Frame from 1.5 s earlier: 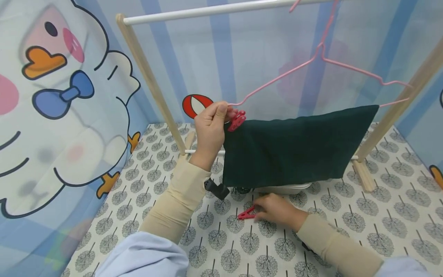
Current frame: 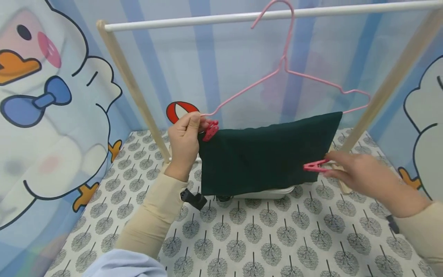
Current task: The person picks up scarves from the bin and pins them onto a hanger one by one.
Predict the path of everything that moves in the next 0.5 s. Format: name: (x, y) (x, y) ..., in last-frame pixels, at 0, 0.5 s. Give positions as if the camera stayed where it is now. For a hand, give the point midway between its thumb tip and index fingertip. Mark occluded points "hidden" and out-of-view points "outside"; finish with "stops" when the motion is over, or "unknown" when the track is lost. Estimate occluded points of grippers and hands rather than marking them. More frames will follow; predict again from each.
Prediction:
red clothespin: (316, 166) (363, 123)
right hand: (311, 166) (356, 124)

